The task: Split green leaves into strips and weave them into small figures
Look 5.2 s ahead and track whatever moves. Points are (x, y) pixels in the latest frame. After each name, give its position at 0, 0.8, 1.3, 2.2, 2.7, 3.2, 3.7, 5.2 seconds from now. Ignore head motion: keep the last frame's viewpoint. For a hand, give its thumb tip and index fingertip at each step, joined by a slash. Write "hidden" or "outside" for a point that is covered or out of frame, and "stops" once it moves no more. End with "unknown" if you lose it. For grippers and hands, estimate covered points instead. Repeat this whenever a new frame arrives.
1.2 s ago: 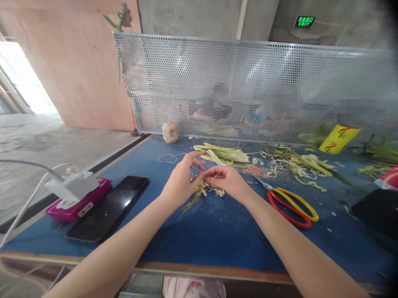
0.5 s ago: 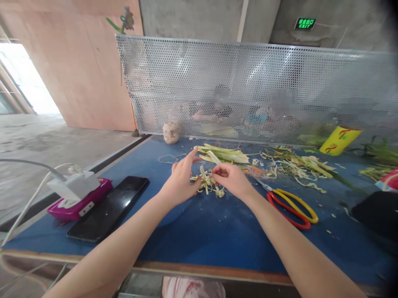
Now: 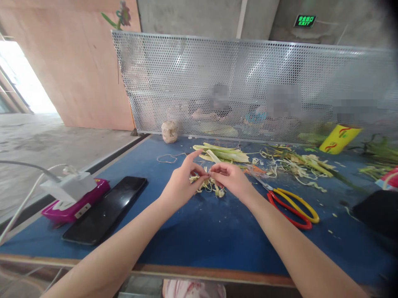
left hand: (206, 177)/(204, 152) (209, 180)/(209, 150) (207, 179)/(197, 142) (210, 177)/(193, 145) (212, 184)/(200, 159) (206, 176)/(200, 164) (208, 180)/(193, 159) (207, 178)/(196, 153)
right hand: (209, 175)/(210, 174) (208, 178)/(207, 179) (208, 180)/(207, 181) (207, 178)/(207, 177) (207, 180)/(204, 181) (210, 176)/(206, 178) (208, 178)/(204, 179) (212, 178)/(208, 180)

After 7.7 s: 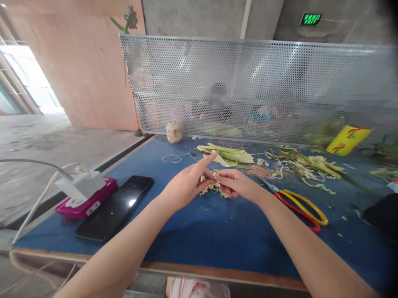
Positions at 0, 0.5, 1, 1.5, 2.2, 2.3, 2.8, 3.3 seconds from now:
red and yellow scissors: (292, 204) (292, 204) (292, 204) (292, 204) (288, 204) (288, 203) (288, 202) (281, 237)
left hand: (212, 182)/(217, 155) (211, 180)/(219, 153) (210, 182)/(221, 160) (206, 173)/(207, 150) (203, 171)/(202, 150) (204, 173)/(204, 151) (205, 176)/(207, 152) (207, 175)/(206, 151)
right hand: (213, 177)/(221, 187) (215, 175)/(225, 182) (216, 173)/(229, 181) (219, 165)/(225, 177) (308, 215)/(298, 218) (304, 213)/(298, 216) (296, 209)/(299, 210) (291, 237)/(266, 244)

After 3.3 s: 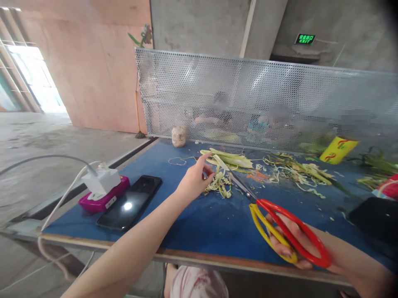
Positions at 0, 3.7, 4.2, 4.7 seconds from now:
red and yellow scissors: (277, 222) hidden hidden (284, 234)
small woven leaf figure: (220, 180) (226, 185) (227, 185) (231, 183)
left hand: (213, 175)/(213, 155) (224, 185)/(223, 160) (224, 184)/(222, 158) (225, 185)/(226, 161)

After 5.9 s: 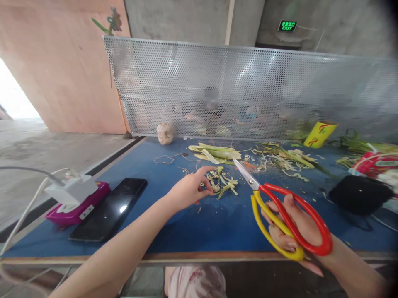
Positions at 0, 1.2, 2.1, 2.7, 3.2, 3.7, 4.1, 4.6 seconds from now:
red and yellow scissors: (281, 212) (257, 152) (285, 152) (266, 154) (263, 162) (252, 175) stops
small woven leaf figure: (225, 187) (225, 187) (225, 187) (227, 182) (210, 148) (211, 154) (210, 154) (217, 158)
thin orange tie scrap: hidden (201, 208) (257, 163) hidden hidden hidden hidden hidden
left hand: (212, 193)/(218, 171) (197, 208)/(215, 175) (250, 174)/(259, 158) (232, 190)/(229, 166) (213, 156)/(213, 154) (206, 159)/(208, 154) (205, 159)/(207, 154) (210, 163)/(213, 157)
right hand: (280, 198)/(266, 226) (260, 145)/(249, 161) (281, 142)/(275, 155) (256, 152)/(259, 155) (265, 156)/(249, 160) (244, 182)/(240, 175) (244, 179)/(242, 176) unknown

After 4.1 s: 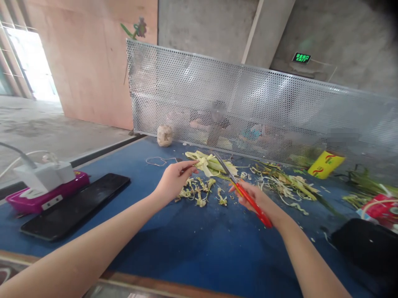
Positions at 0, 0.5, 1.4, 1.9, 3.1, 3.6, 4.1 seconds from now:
red and yellow scissors: (245, 196) (247, 197) (249, 198) hidden (246, 203) (248, 204) (251, 208)
small woven leaf figure: (203, 164) (209, 170) (213, 163) (246, 154) (206, 158) (209, 159) (210, 159)
left hand: (195, 168)/(199, 163) (200, 174)/(205, 168) (204, 168)/(208, 159) (236, 155)/(239, 149) (206, 163)/(203, 159) (207, 166)/(205, 160) (206, 165)/(202, 155)

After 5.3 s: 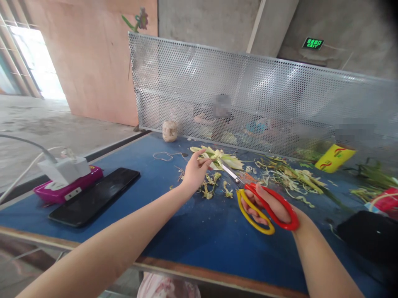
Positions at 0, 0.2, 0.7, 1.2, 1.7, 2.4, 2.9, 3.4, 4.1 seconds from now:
red and yellow scissors: (260, 201) (260, 201) (261, 201) (264, 191) (263, 200) (262, 201) (264, 202) (263, 203) (263, 199)
small woven leaf figure: (216, 156) (216, 157) (218, 157) (219, 161) (227, 168) (227, 168) (227, 168) (228, 169) (230, 171)
left hand: (211, 161)/(207, 151) (211, 162)/(207, 152) (212, 164)/(208, 153) (212, 165)/(209, 154) (220, 171)/(214, 152) (220, 171)/(215, 154) (221, 171)/(215, 155) (222, 174)/(217, 157) (223, 176)/(218, 159)
right hand: (254, 183)/(248, 208) (253, 183)/(248, 208) (252, 181)/(251, 206) (257, 176)/(253, 193) (258, 190)/(247, 203) (259, 190)/(248, 207) (259, 190)/(253, 206) (262, 183)/(252, 204) (259, 182)/(252, 203)

